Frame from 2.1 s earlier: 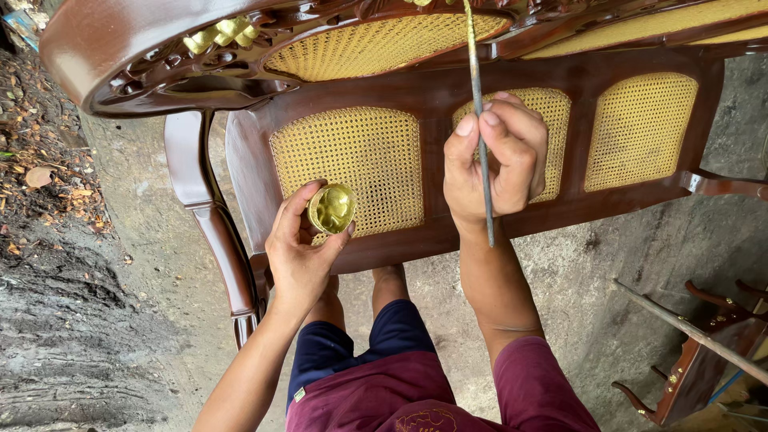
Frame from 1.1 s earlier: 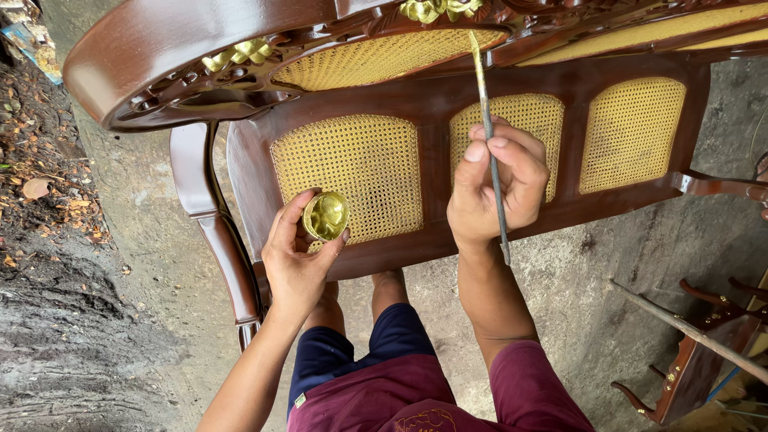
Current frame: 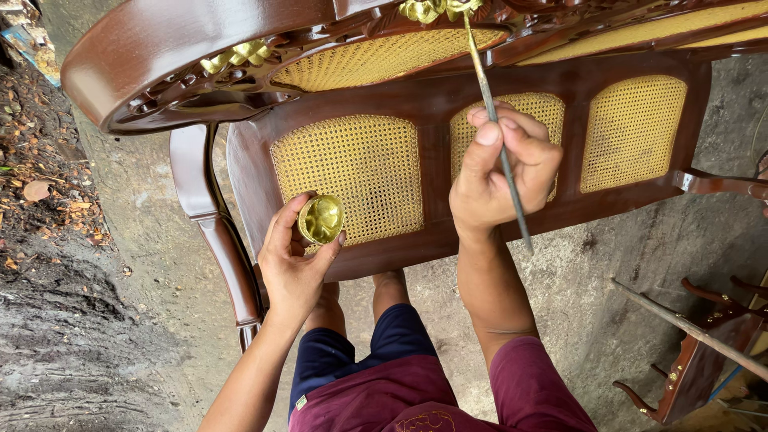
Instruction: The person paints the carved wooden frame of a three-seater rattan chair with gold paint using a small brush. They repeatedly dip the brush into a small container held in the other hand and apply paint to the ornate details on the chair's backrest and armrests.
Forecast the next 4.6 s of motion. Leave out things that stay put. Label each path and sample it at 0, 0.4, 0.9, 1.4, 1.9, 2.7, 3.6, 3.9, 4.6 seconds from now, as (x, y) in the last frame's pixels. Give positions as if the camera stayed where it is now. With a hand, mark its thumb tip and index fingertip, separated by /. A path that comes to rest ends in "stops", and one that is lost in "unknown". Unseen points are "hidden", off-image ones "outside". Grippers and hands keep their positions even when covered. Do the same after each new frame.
thin gray-handled paintbrush: (497, 132) (515, 118) (504, 130) (477, 125) (473, 126) (460, 114) (450, 115) (447, 114) (492, 191)
right hand: (494, 122)/(506, 126) (510, 109)/(521, 114) (502, 123)/(510, 127) (471, 117)/(484, 119) (464, 120)/(479, 117) (452, 102)/(470, 101) (439, 108)/(457, 103) (435, 105)/(449, 100) (483, 186)/(494, 185)

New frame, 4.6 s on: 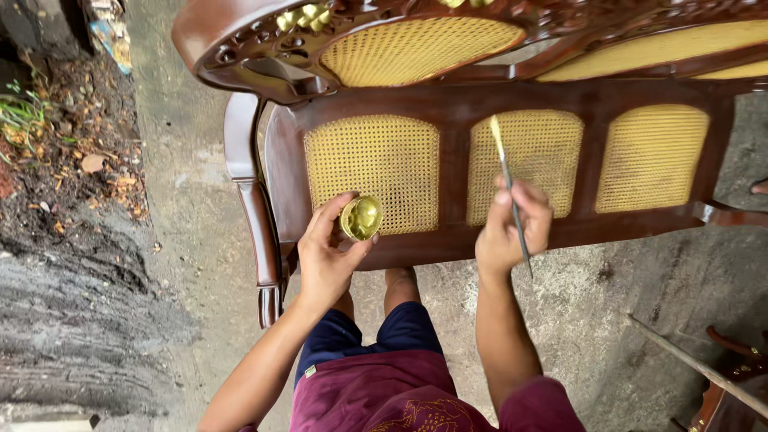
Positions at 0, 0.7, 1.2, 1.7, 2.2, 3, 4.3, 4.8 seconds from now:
small round container of gold paint: (361, 218) (357, 248) (339, 254) (322, 286) (329, 284) (334, 287) (339, 264) (358, 194)
thin gray-handled paintbrush: (512, 196) (502, 302) (490, 322) (468, 331) (415, 375) (389, 354) (430, 282) (439, 210)
left hand: (373, 236)/(349, 193) (369, 271)/(350, 224) (351, 281)/(331, 229) (334, 305)/(314, 262) (338, 300)/(319, 261) (339, 299)/(323, 263) (352, 287)/(331, 236) (372, 218)/(350, 166)
right hand: (505, 191)/(515, 191) (492, 300)/(499, 293) (483, 322)/(490, 316) (455, 331)/(464, 321) (390, 358)/(405, 359) (369, 336)/(379, 339) (434, 281)/(432, 276) (444, 209)/(441, 205)

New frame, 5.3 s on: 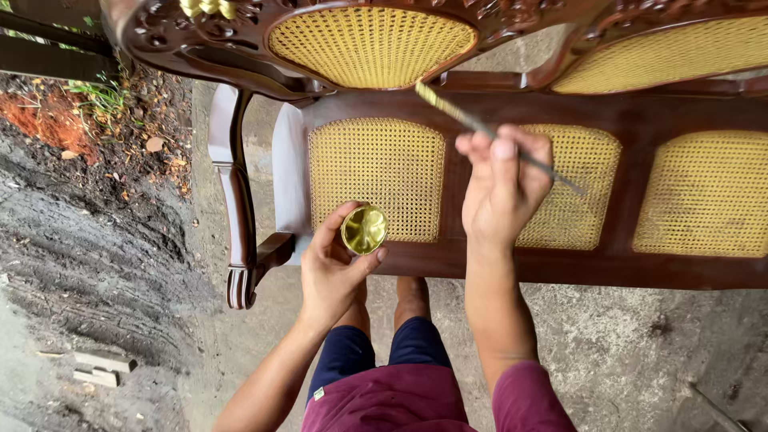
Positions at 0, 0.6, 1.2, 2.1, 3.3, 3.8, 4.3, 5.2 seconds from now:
thin gray-handled paintbrush: (499, 139) (488, 66) (479, 66) (480, 70) (494, 69) (498, 73) (506, 89) (478, 79)
right hand: (505, 143)/(508, 132) (487, 67)/(491, 58) (473, 69)/(479, 61) (477, 75)/(487, 67) (489, 73)/(500, 63) (493, 83)/(506, 73) (505, 94)/(517, 86) (482, 80)/(474, 80)

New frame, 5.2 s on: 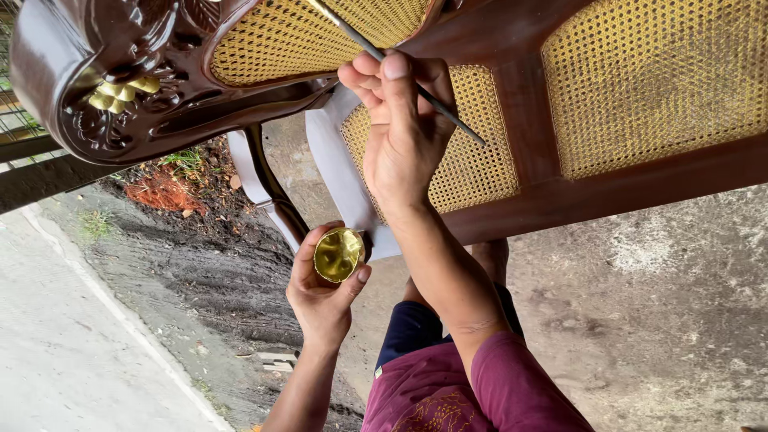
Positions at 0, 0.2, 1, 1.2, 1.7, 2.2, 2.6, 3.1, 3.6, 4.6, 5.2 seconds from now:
small round container of gold paint: (340, 254) (339, 254) (360, 230) (360, 232) (360, 230) (359, 230) (356, 226) (342, 227) (337, 226) stops
thin gray-handled paintbrush: (395, 67) (387, 75) (440, 314) (434, 304) (425, 296) (427, 290) (466, 241) (472, 218) (408, 106) (380, 109) (379, 101)
left hand: (366, 269)/(327, 228) (367, 268)/(328, 229) (377, 246)/(341, 205) (376, 248)/(339, 209) (376, 246)/(340, 207) (377, 247)/(338, 207) (374, 245)/(335, 204) (366, 246)/(321, 201) (364, 243)/(320, 202) (361, 239)/(321, 199) (361, 237)/(320, 197)
right hand: (400, 67)/(392, 68) (392, 73)/(382, 73) (417, 297)/(423, 291) (406, 284)/(414, 277) (398, 274)/(404, 269) (394, 269)/(402, 263) (454, 239)/(454, 230) (481, 216)/(475, 207) (393, 113)/(411, 93) (365, 108)/(377, 98) (372, 104)/(381, 96)

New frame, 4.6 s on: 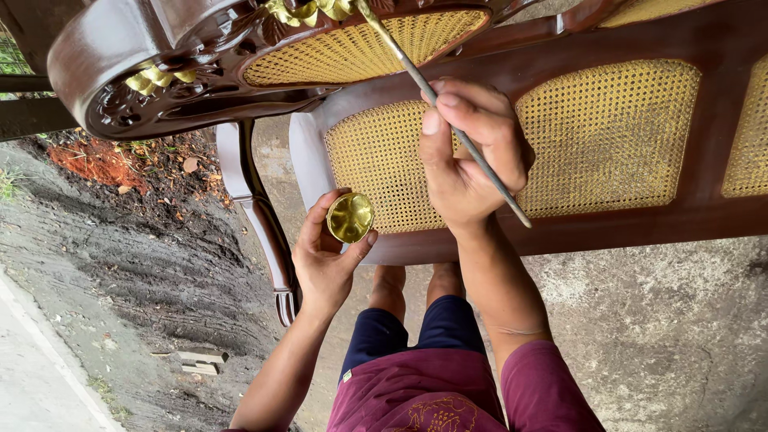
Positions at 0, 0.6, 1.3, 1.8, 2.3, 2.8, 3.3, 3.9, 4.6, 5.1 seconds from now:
thin gray-handled paintbrush: (443, 110) (439, 104) (453, 93) (462, 75) (471, 55) (472, 57) (456, 67) (459, 68) (465, 68) (470, 67)
right hand: (427, 108)/(445, 100) (429, 106)/(444, 100) (442, 94)/(458, 83) (453, 85)/(472, 70) (470, 68)/(483, 52) (470, 61)/(481, 46) (461, 75)/(469, 62) (462, 79)/(469, 67) (466, 78)/(472, 66) (468, 73)/(475, 61)

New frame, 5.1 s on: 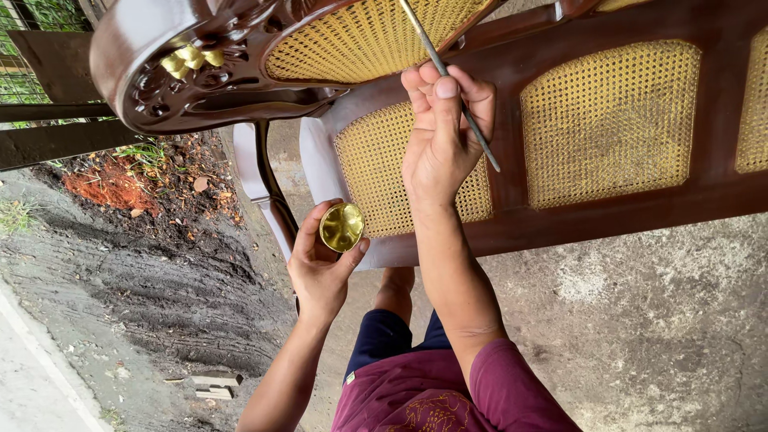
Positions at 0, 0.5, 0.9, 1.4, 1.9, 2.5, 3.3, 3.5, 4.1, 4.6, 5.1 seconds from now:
small round container of gold paint: (342, 227) (342, 231) (339, 234) (356, 247) (375, 288) (312, 321) (303, 309) (303, 307) (315, 300) (334, 283) (379, 190)
thin gray-handled paintbrush: (448, 80) (448, 70) (508, 204) (535, 326) (521, 390) (385, 395) (338, 375) (337, 372) (392, 332) (413, 309) (457, 197)
left hand: (364, 242)/(331, 203) (365, 247)/(332, 205) (362, 252)/(329, 211) (372, 271)/(345, 222) (384, 314)/(368, 263) (326, 337)/(295, 301) (318, 324)/(286, 289) (318, 322)/(285, 286) (328, 316)/(299, 278) (346, 307)/(325, 259) (389, 213)/(366, 165)
right hand: (446, 86)/(451, 75) (450, 80)/(462, 66) (507, 209)/(514, 199) (532, 326)/(538, 318) (514, 392)/(523, 384) (362, 378)/(371, 379) (323, 362)/(328, 366) (322, 360)/(327, 362) (384, 328)/(390, 324) (419, 308)/(416, 304) (466, 192)/(460, 192)

